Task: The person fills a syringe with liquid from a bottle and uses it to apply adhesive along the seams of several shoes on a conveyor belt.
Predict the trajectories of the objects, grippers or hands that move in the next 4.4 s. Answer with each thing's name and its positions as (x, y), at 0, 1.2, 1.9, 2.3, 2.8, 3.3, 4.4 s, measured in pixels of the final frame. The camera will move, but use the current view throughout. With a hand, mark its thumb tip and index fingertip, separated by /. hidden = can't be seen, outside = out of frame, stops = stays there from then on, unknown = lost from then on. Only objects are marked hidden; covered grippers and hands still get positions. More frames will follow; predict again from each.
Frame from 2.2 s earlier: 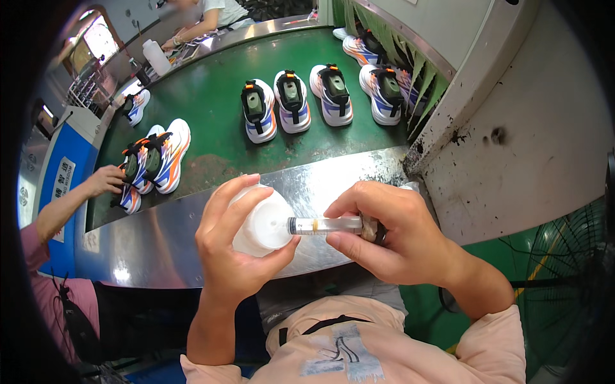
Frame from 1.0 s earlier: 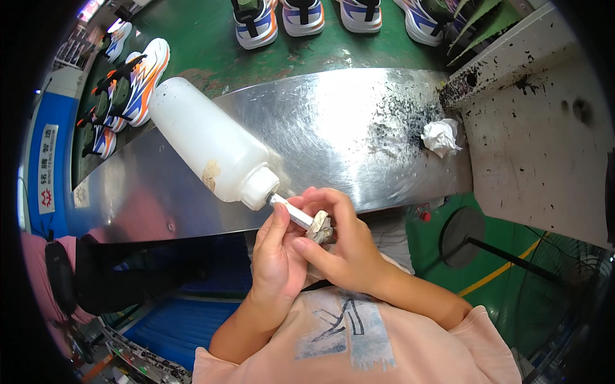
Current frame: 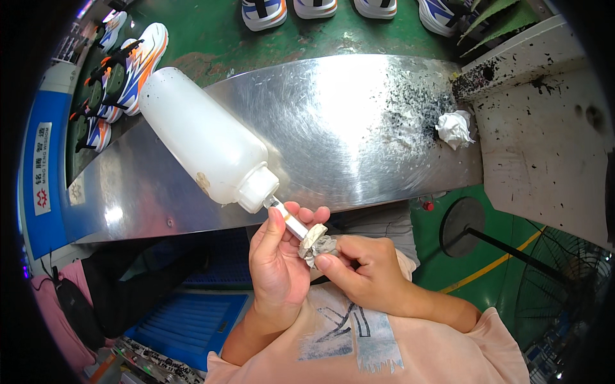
white plastic bottle: (207, 139) (207, 139) (207, 139) (207, 139) (193, 144) (316, 130) (451, 226)
clear syringe with taped grips: (299, 228) (304, 241) (306, 245) (309, 241) (308, 229) (546, 189) hidden
left hand: (262, 210)/(292, 209) (258, 214)/(285, 211) (255, 215)/(284, 213) (261, 211)/(293, 205) (221, 186)/(252, 157) (339, 209)/outside (527, 203)/(546, 140)
right hand: (317, 261)/(342, 269) (336, 286)/(364, 292) (347, 296)/(371, 302) (352, 293)/(356, 291) (296, 245)/(288, 230) (491, 269)/(521, 190) (445, 228)/(458, 226)

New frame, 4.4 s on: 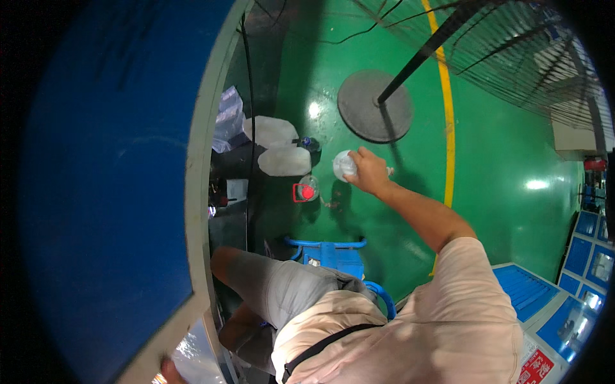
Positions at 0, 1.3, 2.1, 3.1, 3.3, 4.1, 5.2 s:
white plastic bottle: (346, 166) (313, 171) stops
clear syringe with taped grips: hidden (336, 226) (163, 330) (208, 383) (210, 367) (201, 334) (178, 380)
crumpled white tissue: (157, 299) (157, 299) hidden outside (184, 378) (163, 339) (141, 287)
small syringe needle tip: hidden hidden hidden outside outside (200, 346) outside
left hand: (162, 361)/(115, 370) (153, 293)/(146, 289) (157, 328)/(153, 325) (182, 383)/(183, 379) (183, 374)/(189, 376) (165, 340)/(167, 330) outside/(165, 383)
right hand: (346, 176)/(350, 154) (329, 237)/(327, 222) (164, 339)/(156, 328) outside (215, 373)/(215, 365) (199, 349)/(212, 339) outside/(177, 379)

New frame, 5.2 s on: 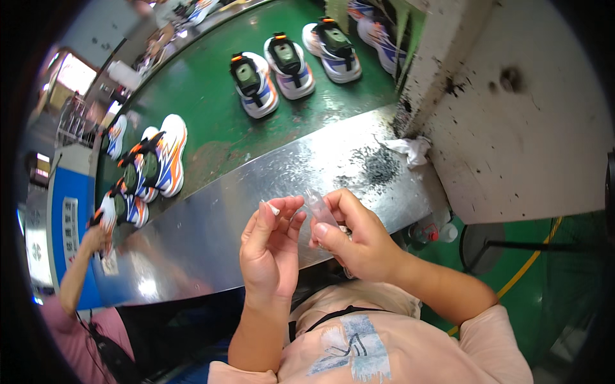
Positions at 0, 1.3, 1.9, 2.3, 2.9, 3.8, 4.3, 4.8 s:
clear syringe with taped grips: (332, 226) (319, 208) (327, 151) (328, 150) (334, 162) (319, 161) (328, 159) (409, 184)
small syringe needle tip: (272, 207) hidden hidden hidden hidden hidden hidden (382, 162)
white, orange and blue sneaker: (169, 156) (169, 156) (182, 189) (178, 224) (150, 236) (177, 224) (179, 219) (196, 219)
left hand: (259, 209)/(277, 204) (167, 175)/(155, 170) (162, 198)/(160, 203) (208, 246)/(185, 237) (317, 264)/(284, 188) (216, 221)/(211, 229) (210, 218)/(209, 228) (187, 224)/(201, 226)
right hand: (314, 229)/(312, 221) (339, 218)/(300, 207) (320, 168)/(312, 140) (323, 167)/(314, 143) (319, 178)/(319, 146) (312, 174)/(303, 162) (322, 175)/(309, 162) (411, 203)/(424, 190)

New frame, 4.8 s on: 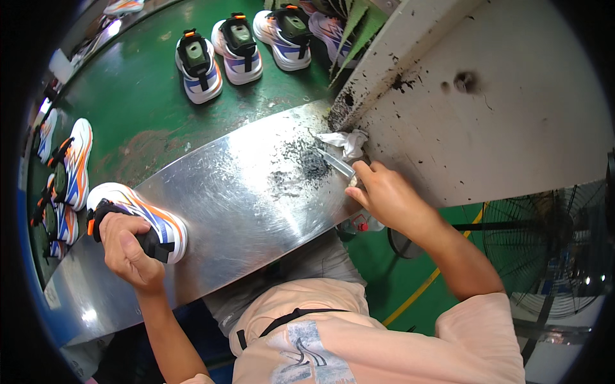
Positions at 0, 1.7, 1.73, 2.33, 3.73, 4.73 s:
clear syringe with taped grips: (348, 173) (319, 208) (319, 210) (315, 202) (88, 263) (269, 266)
small syringe needle tip: (321, 152) hidden hidden hidden (99, 273) (211, 264)
white, orange and blue sneaker: (137, 223) (168, 264) (167, 265) (153, 274) (154, 277) (160, 272)
left hand: (127, 230)/(140, 231) (189, 300)/(183, 279) (190, 300)/(185, 280) (211, 309)/(203, 301) (219, 324)/(212, 308) (202, 304)/(198, 295)
right hand: (350, 191)/(362, 178) (327, 268)/(314, 190) (329, 268)/(315, 190) (321, 260)/(320, 180) (45, 274)/(114, 234) (311, 256)/(265, 256)

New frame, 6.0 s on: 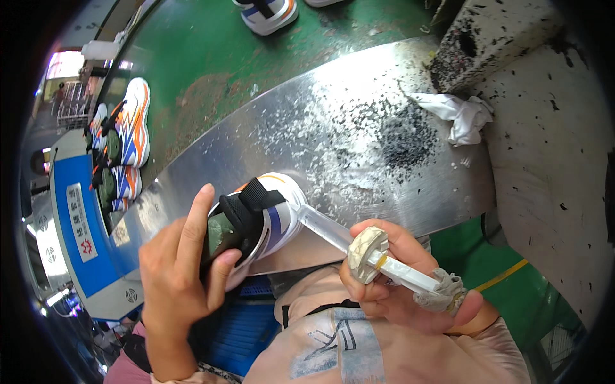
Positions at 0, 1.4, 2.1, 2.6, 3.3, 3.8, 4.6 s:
clear syringe with taped grips: (367, 254) (184, 239) (210, 333) (346, 340) (330, 304) (315, 321) (385, 223)
small syringe needle tip: (294, 207) (171, 259) (199, 290) (269, 284) (284, 231) (278, 238) (397, 138)
white, orange and blue sneaker: (252, 223) (198, 275) (237, 277) (225, 269) (232, 231) (211, 218) (214, 14)
left hand: (233, 252)/(205, 187) (194, 293)/(188, 295) (232, 308)/(213, 320) (220, 299)/(184, 295) (206, 262)/(169, 220) (178, 232)/(166, 179) (150, 78)/(132, 65)
right hand: (391, 269)/(338, 223) (138, 155)/(185, 224) unknown

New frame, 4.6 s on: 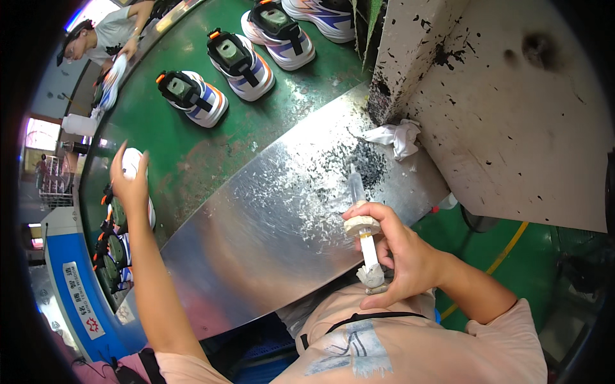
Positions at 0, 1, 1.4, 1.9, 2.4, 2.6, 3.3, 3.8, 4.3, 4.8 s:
clear syringe with taped grips: (363, 230) (382, 253) (385, 228) (391, 219) (174, 294) (152, 301) (156, 310) (244, 322) (329, 320) (364, 279)
small syringe needle tip: (353, 169) hidden hidden hidden (182, 289) (165, 314) (168, 310) (218, 305) (274, 306) hidden
white, orange and blue sneaker: (133, 192) (183, 277) (235, 290) (234, 291) (255, 286) (267, 282) (272, 279) (256, 294) (250, 300) (249, 299)
left hand: (142, 157)/(123, 145) (201, 319)/(151, 288) (246, 321)/(235, 310) (248, 325)/(241, 314) (274, 337)/(269, 329) (281, 342)/(275, 331) (282, 345)/(276, 334) (277, 341)/(277, 335) (264, 332)/(260, 328) (256, 326)/(249, 316)
right hand: (362, 307)/(353, 213) (383, 306)/(371, 218) (388, 285)/(380, 199) (390, 277)/(384, 193) (79, 355)/(160, 275) (77, 288)/(149, 287) (86, 328)/(163, 293) outside/(247, 299) (300, 344)/(339, 293) (452, 273)/(347, 270)

